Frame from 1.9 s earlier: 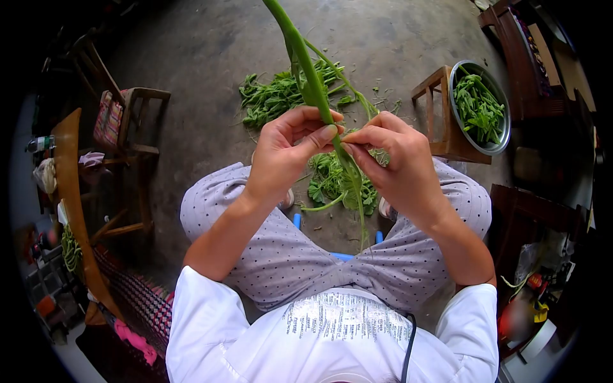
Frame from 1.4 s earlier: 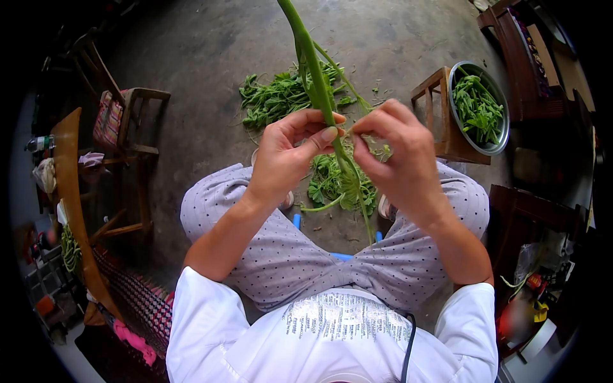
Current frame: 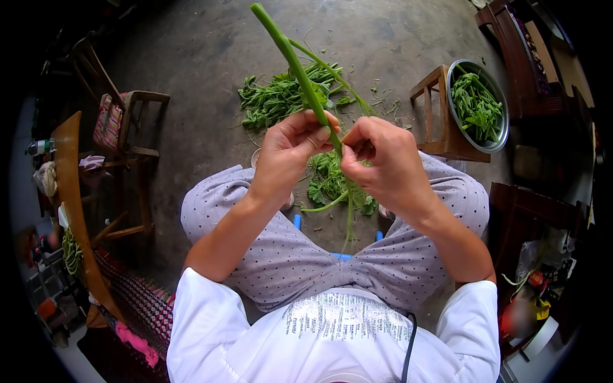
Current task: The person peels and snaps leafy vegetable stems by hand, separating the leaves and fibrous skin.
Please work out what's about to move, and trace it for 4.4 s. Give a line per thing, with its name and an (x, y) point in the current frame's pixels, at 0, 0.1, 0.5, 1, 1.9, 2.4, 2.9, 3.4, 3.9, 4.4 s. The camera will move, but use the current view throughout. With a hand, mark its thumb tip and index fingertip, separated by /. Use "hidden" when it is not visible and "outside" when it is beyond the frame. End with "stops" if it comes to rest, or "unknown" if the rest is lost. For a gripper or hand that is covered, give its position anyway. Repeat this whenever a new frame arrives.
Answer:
thick leafy green vegetable stem: (320, 115) (321, 116) (322, 116) (343, 131) (319, 112) (318, 116) (319, 115) (322, 114) (315, 114) (339, 133)
left hand: (327, 129)/(333, 119) (328, 130)/(334, 120) (328, 131)/(334, 120) (339, 155)/(348, 149) (325, 122)/(334, 103) (329, 129)/(335, 111) (333, 133)/(337, 116) (335, 133)/(341, 118) (325, 127)/(334, 116) (342, 164)/(349, 155)
right hand: (347, 151)/(352, 145) (347, 152)/(353, 146) (359, 131)/(360, 132) (523, 72)/(513, 53) (344, 167)/(352, 161) (349, 147)/(351, 142) (346, 151)/(349, 147) (347, 150)/(353, 140) (365, 126)/(358, 124) (437, 73)/(421, 61)

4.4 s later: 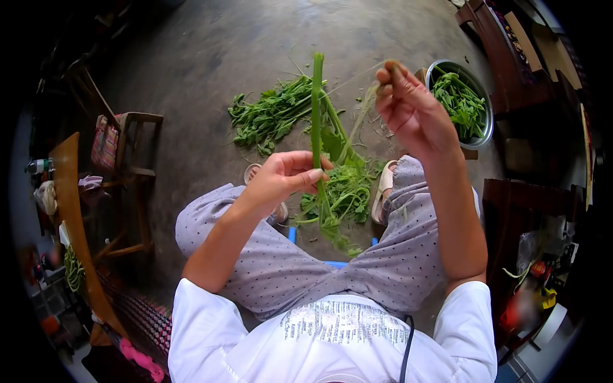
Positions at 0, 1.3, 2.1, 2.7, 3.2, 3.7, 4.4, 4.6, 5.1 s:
thick leafy green vegetable stem: (317, 144) (278, 131) (281, 132) (302, 135) (324, 157) (303, 163) (281, 130) stops
left hand: (321, 172)/(328, 163) (291, 150)/(298, 134) (299, 151)/(305, 138) (303, 157)/(310, 151) (308, 185)/(318, 184) (302, 183)/(312, 178) (290, 145)/(297, 129) (293, 147)/(300, 130) (297, 150)/(301, 132)
right hand: (401, 76)/(386, 66) (317, 159)/(313, 150) (322, 158)/(322, 152) (432, 67)/(417, 61) (432, 58)/(424, 44) (440, 54)/(430, 51) (319, 159)/(319, 153) stops

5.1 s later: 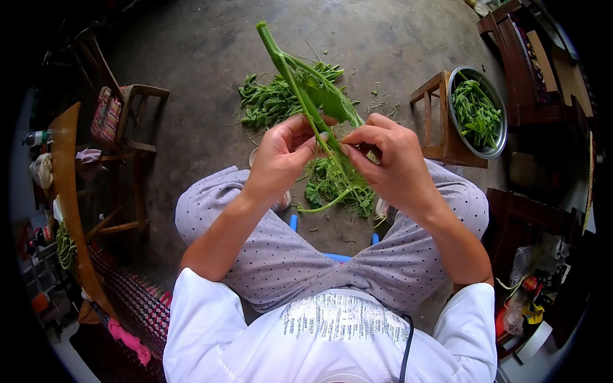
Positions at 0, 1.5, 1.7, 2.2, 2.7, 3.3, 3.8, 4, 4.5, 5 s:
thick leafy green vegetable stem: (313, 116) (338, 145) (325, 134) (313, 113) (309, 112) (316, 112) (314, 117) (316, 121) (319, 128) (318, 143)
left hand: (326, 137)/(331, 119) (329, 166)/(343, 165) (319, 143)/(336, 135) (312, 125)/(325, 111) (316, 124)/(324, 111) (324, 133)/(332, 118) (319, 128)/(328, 117) (311, 126)/(327, 123) (308, 142)/(321, 147) (304, 163)/(316, 167)
right hand: (351, 150)/(350, 146) (470, 54)/(459, 47) (451, 62)/(436, 60) (347, 154)/(343, 148) (342, 146)/(344, 146) (343, 152)/(347, 148) (356, 127)/(359, 134) (366, 115)/(364, 124) (426, 70)/(418, 69) (469, 53)/(459, 51)

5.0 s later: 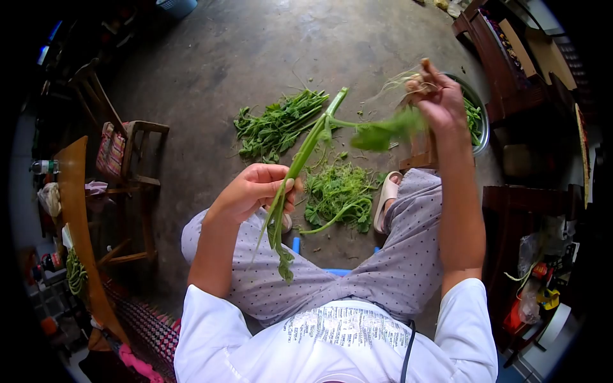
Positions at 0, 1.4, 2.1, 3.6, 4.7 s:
thick leafy green vegetable stem: (299, 163) (308, 149) (312, 132) (307, 150) (299, 148)
left hand: (288, 180)/(300, 183) (304, 168)/(308, 157) (306, 156)/(299, 135) (301, 138)/(306, 132) (295, 138)/(301, 137)
right hand: (426, 60)/(417, 60) (348, 115)/(350, 101) (328, 135)/(331, 133) (314, 151)/(316, 147) (331, 122)/(326, 126)

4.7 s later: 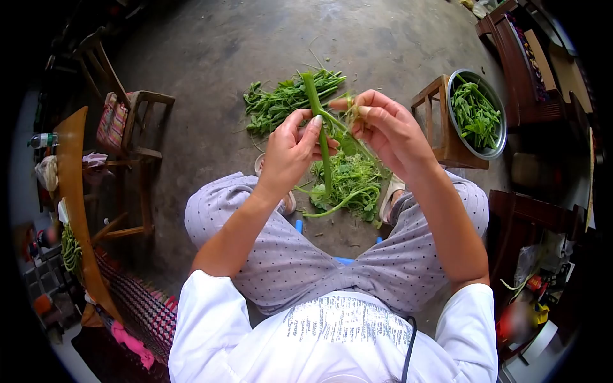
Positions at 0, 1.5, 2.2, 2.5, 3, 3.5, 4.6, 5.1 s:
thick leafy green vegetable stem: (321, 129) (261, 121) (306, 118) (315, 123) (322, 140) (317, 128) (315, 142) (318, 139)
left hand: (318, 117)/(323, 117) (247, 101)/(263, 89) (308, 109)/(305, 91) (318, 117)/(313, 104) (321, 126)/(330, 125) (321, 122)/(320, 115) (315, 122)/(325, 124) (319, 123)/(327, 121)
right hand: (363, 105)/(357, 108) (367, 165)/(359, 148) (339, 136)/(342, 123) (341, 128)/(341, 116) (355, 123)/(349, 117) (342, 127)/(342, 113) (345, 129)/(342, 120) (341, 126)/(327, 117)

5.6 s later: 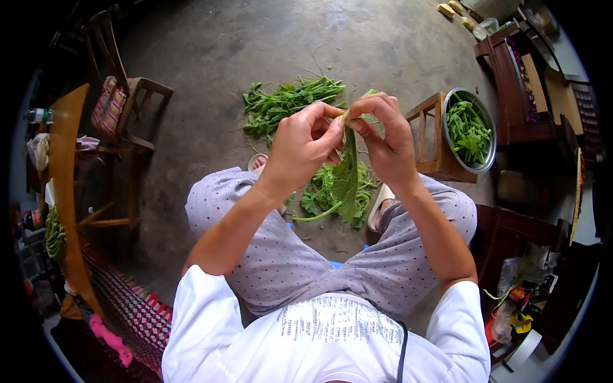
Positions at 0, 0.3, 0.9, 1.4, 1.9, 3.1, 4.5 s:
thick leafy green vegetable stem: (343, 139) (339, 141) (300, 133) (280, 123) (325, 117) (316, 107) (353, 126)
thin green side stalk: hidden hidden (454, 109) (465, 115) (388, 109) (359, 119) (408, 130)
left hand: (342, 120)/(343, 124) (343, 125)/(343, 129) (299, 125)/(301, 113) (293, 112)/(301, 105) (355, 140)/(355, 137) (356, 132)/(351, 126) (366, 147)/(381, 133)
right hand: (356, 122)/(353, 114) (365, 116)/(365, 106) (529, 119)/(529, 105) (511, 118)/(513, 102) (421, 93)/(419, 79) (367, 121)/(363, 117) (430, 128)/(430, 124)

